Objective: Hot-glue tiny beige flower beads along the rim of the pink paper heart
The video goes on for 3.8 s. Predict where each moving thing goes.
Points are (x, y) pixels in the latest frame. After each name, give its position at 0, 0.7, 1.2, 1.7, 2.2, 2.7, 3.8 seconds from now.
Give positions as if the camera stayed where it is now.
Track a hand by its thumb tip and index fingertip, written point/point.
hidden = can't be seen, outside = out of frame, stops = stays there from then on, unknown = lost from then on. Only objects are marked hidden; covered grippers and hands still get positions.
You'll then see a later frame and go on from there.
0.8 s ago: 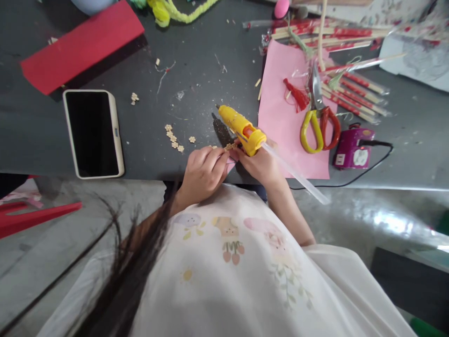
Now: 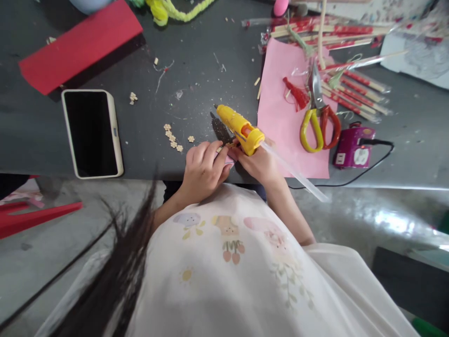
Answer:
yellow hot glue gun: (241, 129) (282, 125) (283, 157) (267, 159) stops
right hand: (229, 145)/(233, 143) (258, 145)/(261, 140) (270, 168)/(267, 179) (257, 171)/(256, 183) (258, 171)/(258, 185) stops

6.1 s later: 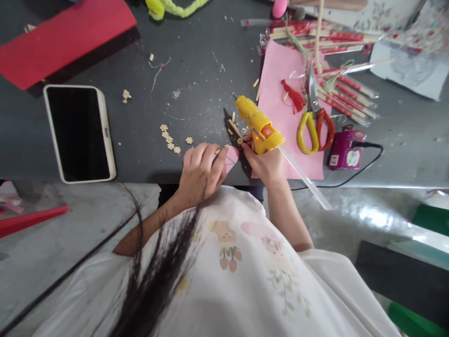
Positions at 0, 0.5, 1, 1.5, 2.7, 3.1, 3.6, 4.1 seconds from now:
yellow hot glue gun: (259, 124) (255, 125) (307, 106) (318, 108) (245, 131) (248, 131) (245, 131) (250, 132)
single beige flower bead: (240, 140) (239, 142) (259, 135) (271, 134) (228, 147) stops
right hand: (243, 143)/(246, 138) (242, 144)/(244, 139) (261, 134)/(269, 129) (275, 131)/(277, 125) (228, 146)/(236, 146) (230, 147)/(236, 144) (230, 147)/(235, 145) (233, 148)/(237, 143)

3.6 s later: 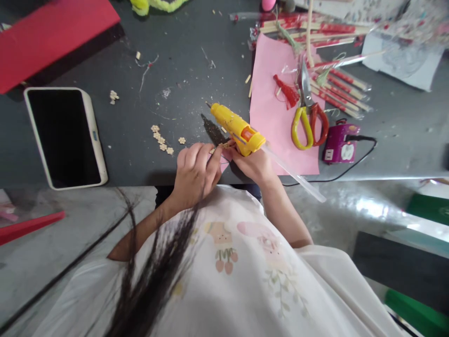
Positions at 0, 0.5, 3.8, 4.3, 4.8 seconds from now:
pink paper heart: (222, 160) (223, 159) (214, 163) (215, 162) (219, 161)
left hand: (219, 166)/(223, 147) (219, 165)/(221, 148) (196, 160)/(199, 152) (199, 163)/(203, 153) (221, 165)/(221, 148)

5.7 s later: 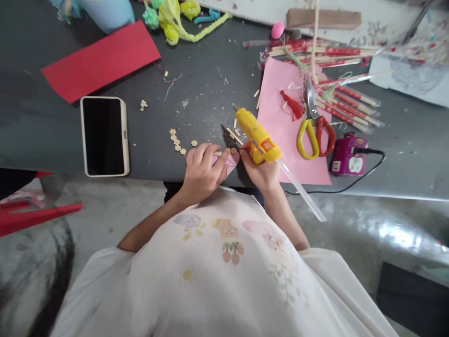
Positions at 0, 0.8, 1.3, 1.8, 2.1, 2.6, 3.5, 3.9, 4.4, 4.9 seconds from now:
yellow hot glue gun: hidden (283, 140) (284, 141) (281, 143) (278, 143) (276, 144) (261, 143) stops
left hand: (227, 167)/(229, 152) (197, 157)/(201, 146) (192, 163)/(200, 157) (199, 168)/(210, 161) (199, 169)/(210, 161) (200, 167)/(204, 155) (201, 168)/(203, 154) (200, 168)/(207, 154) (201, 168)/(207, 153) (209, 167)/(208, 150)

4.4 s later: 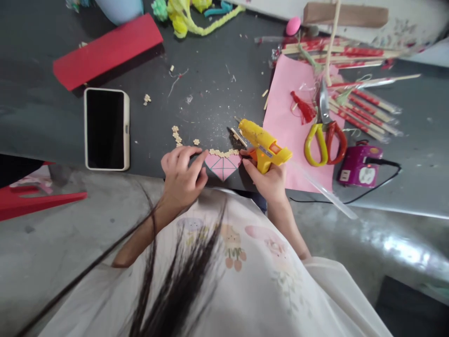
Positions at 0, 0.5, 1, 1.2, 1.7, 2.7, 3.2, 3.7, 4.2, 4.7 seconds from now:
yellow hot glue gun: (265, 145) (266, 150) (269, 151) (269, 151) (270, 152) (318, 150) (289, 133) (279, 132) (289, 137) (289, 137)
left hand: (202, 168)/(209, 153) (211, 167)/(211, 150) (209, 167)/(210, 151) (209, 168)/(210, 152) (209, 169)/(210, 152) (215, 161)/(219, 149) (211, 163)/(218, 155) (199, 172)/(205, 164) (207, 172)/(212, 166) (212, 172)/(217, 169)
right hand: (245, 159)/(244, 153) (243, 165)/(241, 158) (245, 165)/(241, 159) (245, 165)/(243, 158) (245, 166)/(242, 160) (296, 163)/(297, 153) (297, 148)/(299, 134) (274, 151)/(286, 133) (241, 156)/(235, 148) (232, 154)/(226, 153)

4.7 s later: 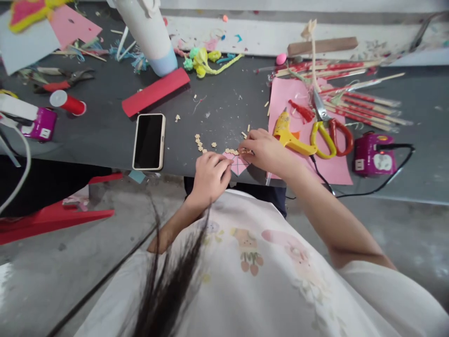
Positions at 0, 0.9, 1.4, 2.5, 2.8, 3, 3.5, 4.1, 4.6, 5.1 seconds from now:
pink paper heart: (237, 163) (241, 142) (241, 141) (238, 143) (230, 146) (229, 149) (241, 151) stops
strip of joined beige flower beads: (235, 152) (246, 127) (254, 118) (267, 113) (269, 113) (269, 114) (244, 133) (235, 143) (234, 144) (235, 149)
left hand: (228, 166)/(233, 164) (237, 143)/(225, 128) (236, 146)/(225, 128) (231, 149)/(222, 133) (224, 152)/(218, 134) (222, 154)/(218, 134) (229, 144)/(228, 138) (238, 143)/(231, 136) (236, 144)/(230, 136) (236, 153)/(229, 132)
right hand: (244, 152)/(239, 153) (249, 138)/(248, 136) (253, 127)/(254, 130) (266, 117)/(262, 123) (272, 115)/(264, 122) (272, 116)/(264, 121) (249, 138)/(249, 133) (244, 149)/(245, 137) (247, 148)/(246, 144) (243, 144)/(246, 154)

